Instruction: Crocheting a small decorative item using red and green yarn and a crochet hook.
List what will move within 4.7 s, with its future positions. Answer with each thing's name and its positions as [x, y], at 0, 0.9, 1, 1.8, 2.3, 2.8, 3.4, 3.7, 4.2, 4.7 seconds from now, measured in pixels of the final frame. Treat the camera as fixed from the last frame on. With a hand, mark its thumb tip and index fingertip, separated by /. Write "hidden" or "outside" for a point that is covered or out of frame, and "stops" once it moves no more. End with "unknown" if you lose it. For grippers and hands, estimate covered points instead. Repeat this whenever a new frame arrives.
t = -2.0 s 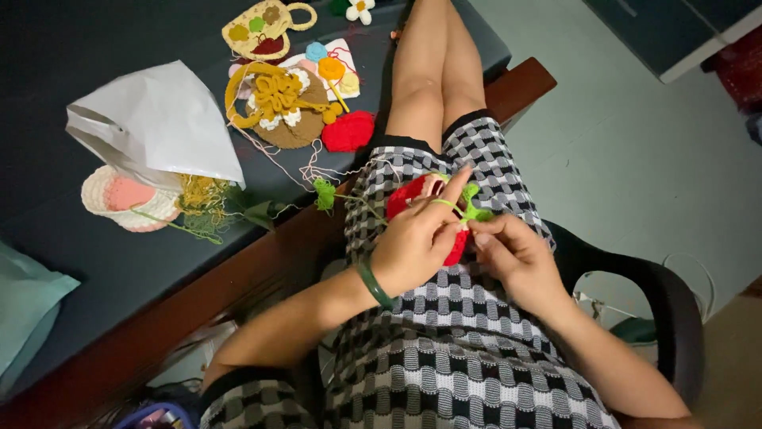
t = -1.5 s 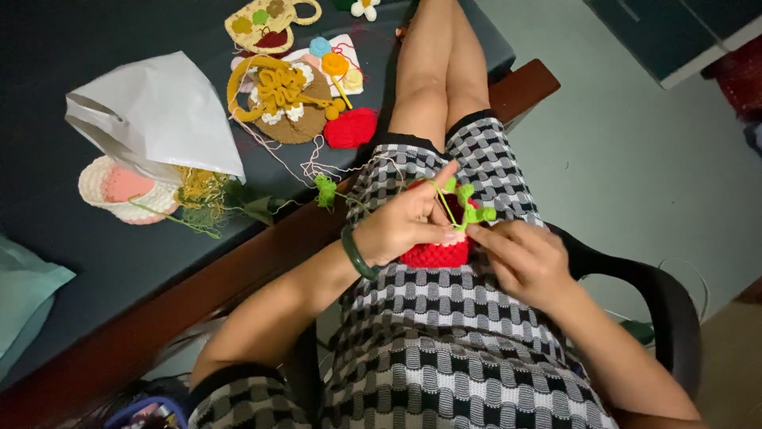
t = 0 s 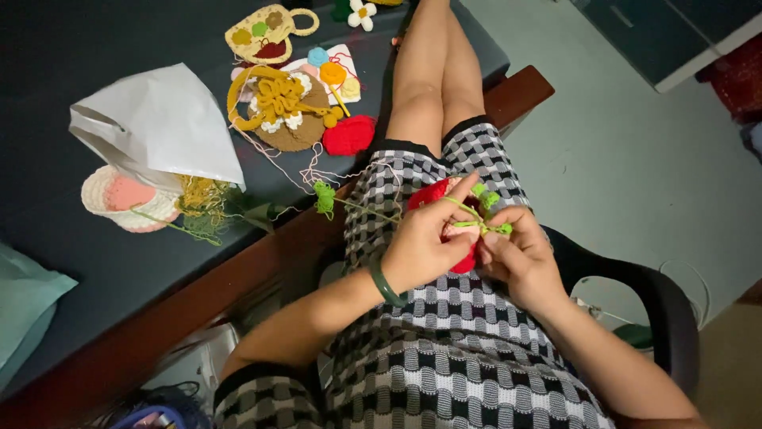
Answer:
red crocheted strawberry pouch with green leaves: [452, 224] [468, 236] [468, 236] [468, 247] [466, 251] [469, 248] [468, 220] [451, 202] stops
yellow-handled crochet hook: [494, 231] [500, 230] [499, 232] [520, 244] [520, 245] [525, 254] [489, 203] [473, 209] [476, 207] [478, 203]
left hand: [466, 237]/[477, 181] [484, 241]/[477, 159] [481, 241]/[475, 153] [483, 255]/[544, 160] [484, 265]/[556, 176] [480, 267]/[570, 200] [475, 203]/[495, 153] [456, 219]/[466, 181] [462, 209]/[458, 203] [441, 199]/[438, 194]
right hand: [487, 233]/[488, 219] [497, 237]/[494, 221] [493, 240]/[487, 222] [524, 255]/[524, 249] [535, 260]/[529, 251] [538, 267]/[529, 255] [487, 211]/[467, 191] [476, 217]/[463, 200] [480, 213]/[465, 201] [481, 201]/[469, 187]

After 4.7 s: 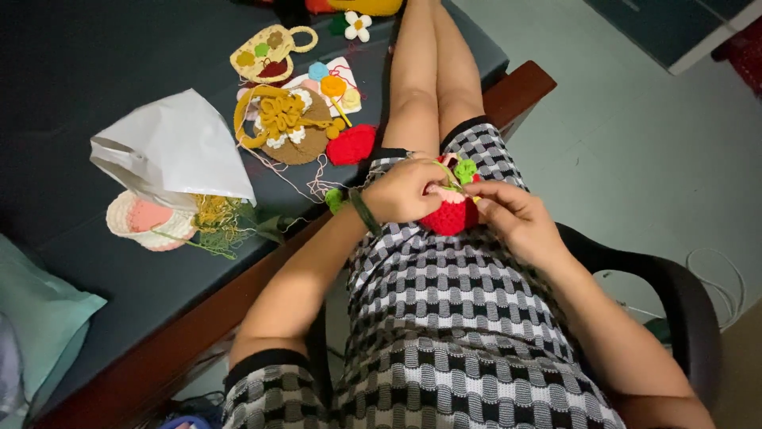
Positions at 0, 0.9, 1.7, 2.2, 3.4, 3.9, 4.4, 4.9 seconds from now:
red crocheted strawberry pouch with green leaves: [451, 203] [443, 195] [438, 197] [430, 207] [445, 213] [450, 193] [441, 176] [441, 178]
yellow-handled crochet hook: [476, 200] [441, 230] [446, 230] [450, 245] [454, 246] [441, 220] [429, 209] [430, 207]
left hand: [440, 198]/[438, 193] [440, 188]/[434, 199] [437, 191]/[428, 194] [436, 226]/[425, 236] [447, 221]/[447, 231] [452, 191]/[449, 204] [439, 185]/[438, 188] [442, 183]/[438, 186]
right hand: [479, 198]/[465, 185] [449, 225]/[453, 214] [457, 226]/[445, 211] [463, 216]/[456, 228] [480, 219]/[488, 235] [477, 200]/[480, 195] [441, 213]/[450, 196] [444, 200]/[451, 190]

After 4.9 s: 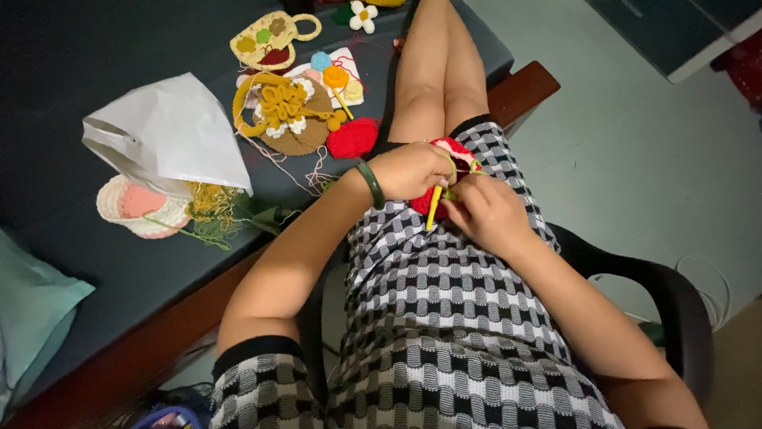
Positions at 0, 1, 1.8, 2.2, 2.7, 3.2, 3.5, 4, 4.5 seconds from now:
red crocheted strawberry pouch with green leaves: [446, 178] [457, 172] [466, 243] [444, 181] [443, 170] [434, 142] [437, 150] [460, 196] [459, 200]
yellow-handled crochet hook: [433, 206] [429, 201] [417, 245] [386, 183] [395, 185] [446, 159] [466, 168] [481, 209] [481, 215]
left hand: [447, 183]/[442, 185] [442, 177]/[433, 172] [450, 213]/[444, 214] [448, 154]/[437, 155] [412, 156]/[416, 159] [434, 119]/[422, 129] [451, 124]/[434, 139] [463, 193]/[470, 195] [442, 200]/[469, 179]
right hand: [447, 199]/[455, 190] [486, 180]/[465, 170] [482, 206]/[510, 239] [445, 172]/[443, 182] [620, 251]/[566, 199] [648, 333]/[594, 273] [588, 291]/[546, 252] [467, 218]/[479, 198] [482, 220]/[470, 194]

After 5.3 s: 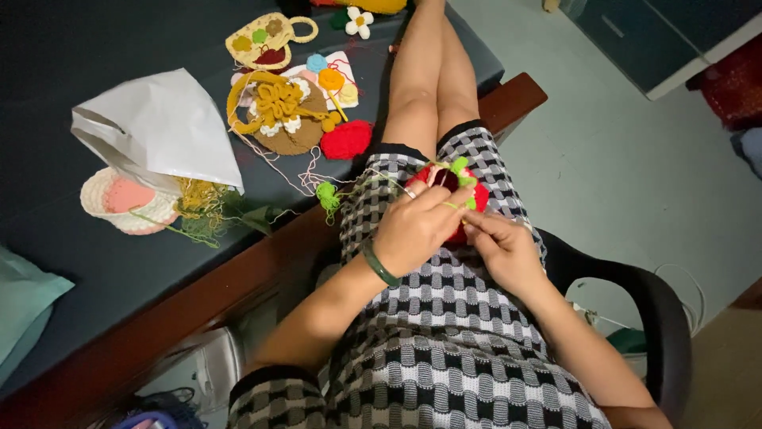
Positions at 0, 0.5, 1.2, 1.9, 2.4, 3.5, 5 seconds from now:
red crocheted strawberry pouch with green leaves: [451, 197] [447, 203] [449, 203] [443, 205] [452, 206] [452, 225] [453, 236]
yellow-handled crochet hook: [470, 223] [468, 222] [464, 220] [462, 226] [477, 225] [483, 236] [493, 236]
left hand: [464, 210]/[471, 195] [405, 194]/[394, 191] [430, 213]/[447, 188] [447, 230]/[446, 207] [460, 225]/[460, 194] [451, 223]/[468, 199] [456, 223]/[477, 208]
right hand: [470, 231]/[460, 217] [472, 236]/[455, 222] [470, 226]/[459, 204] [464, 230]/[455, 208] [479, 232]/[483, 203] [482, 240]/[480, 226] [502, 239]/[479, 220]

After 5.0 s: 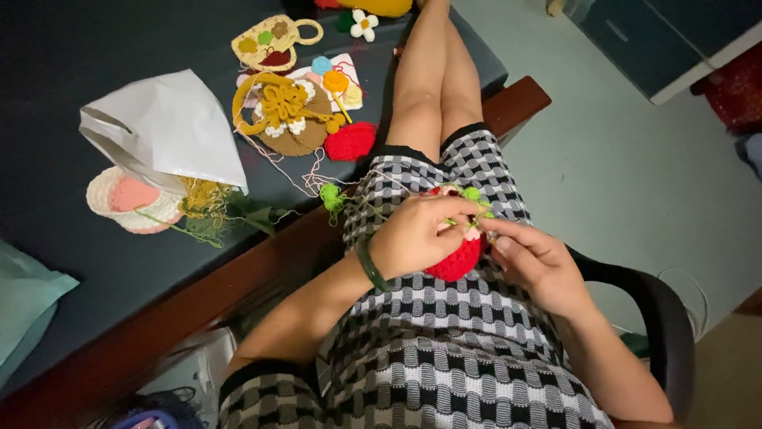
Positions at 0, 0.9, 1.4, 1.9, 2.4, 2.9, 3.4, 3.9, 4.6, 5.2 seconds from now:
left hand: [458, 226]/[479, 211] [471, 231]/[478, 204] [462, 233]/[473, 210] [465, 241]/[482, 222] [482, 242]/[490, 219] [476, 245]/[491, 225] [474, 237]/[485, 200] [460, 233]/[482, 202] [483, 240]/[494, 210] [483, 238]/[490, 197]
right hand: [504, 242]/[481, 222] [493, 243]/[495, 231] [505, 244]/[497, 238] [515, 253]/[501, 249] [509, 247]/[490, 231] [508, 251]/[491, 236] [496, 245]/[496, 227] [506, 253]/[501, 238] [510, 248]/[493, 227] [503, 244]/[507, 229]

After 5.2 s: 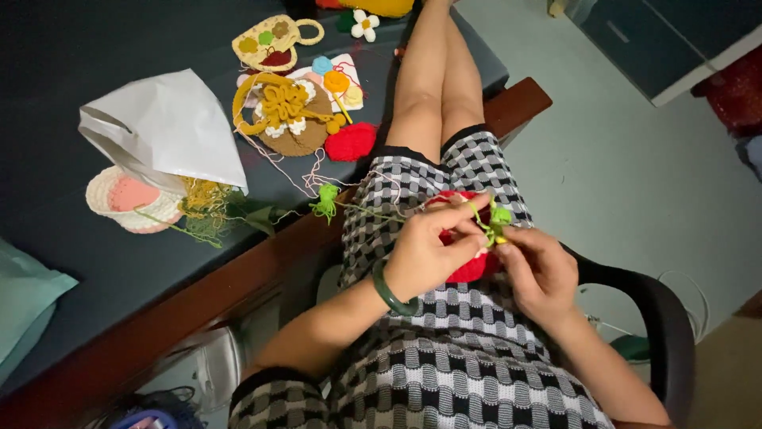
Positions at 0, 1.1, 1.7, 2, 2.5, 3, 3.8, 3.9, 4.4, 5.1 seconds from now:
left hand: [484, 239]/[490, 198] [476, 242]/[495, 205] [482, 237]/[485, 197] [475, 241]/[482, 195] [469, 240]/[482, 200] [473, 240]/[490, 201] [473, 243]/[479, 198] [472, 246]/[481, 201] [461, 236]/[482, 197] [482, 236]/[498, 210]
right hand: [503, 244]/[507, 230] [510, 254]/[492, 235] [505, 243]/[512, 222] [504, 246]/[514, 230] [505, 249]/[511, 226] [503, 255]/[484, 234] [501, 244]/[512, 222] [502, 245]/[514, 222] [502, 255]/[504, 227] [510, 249]/[495, 235]

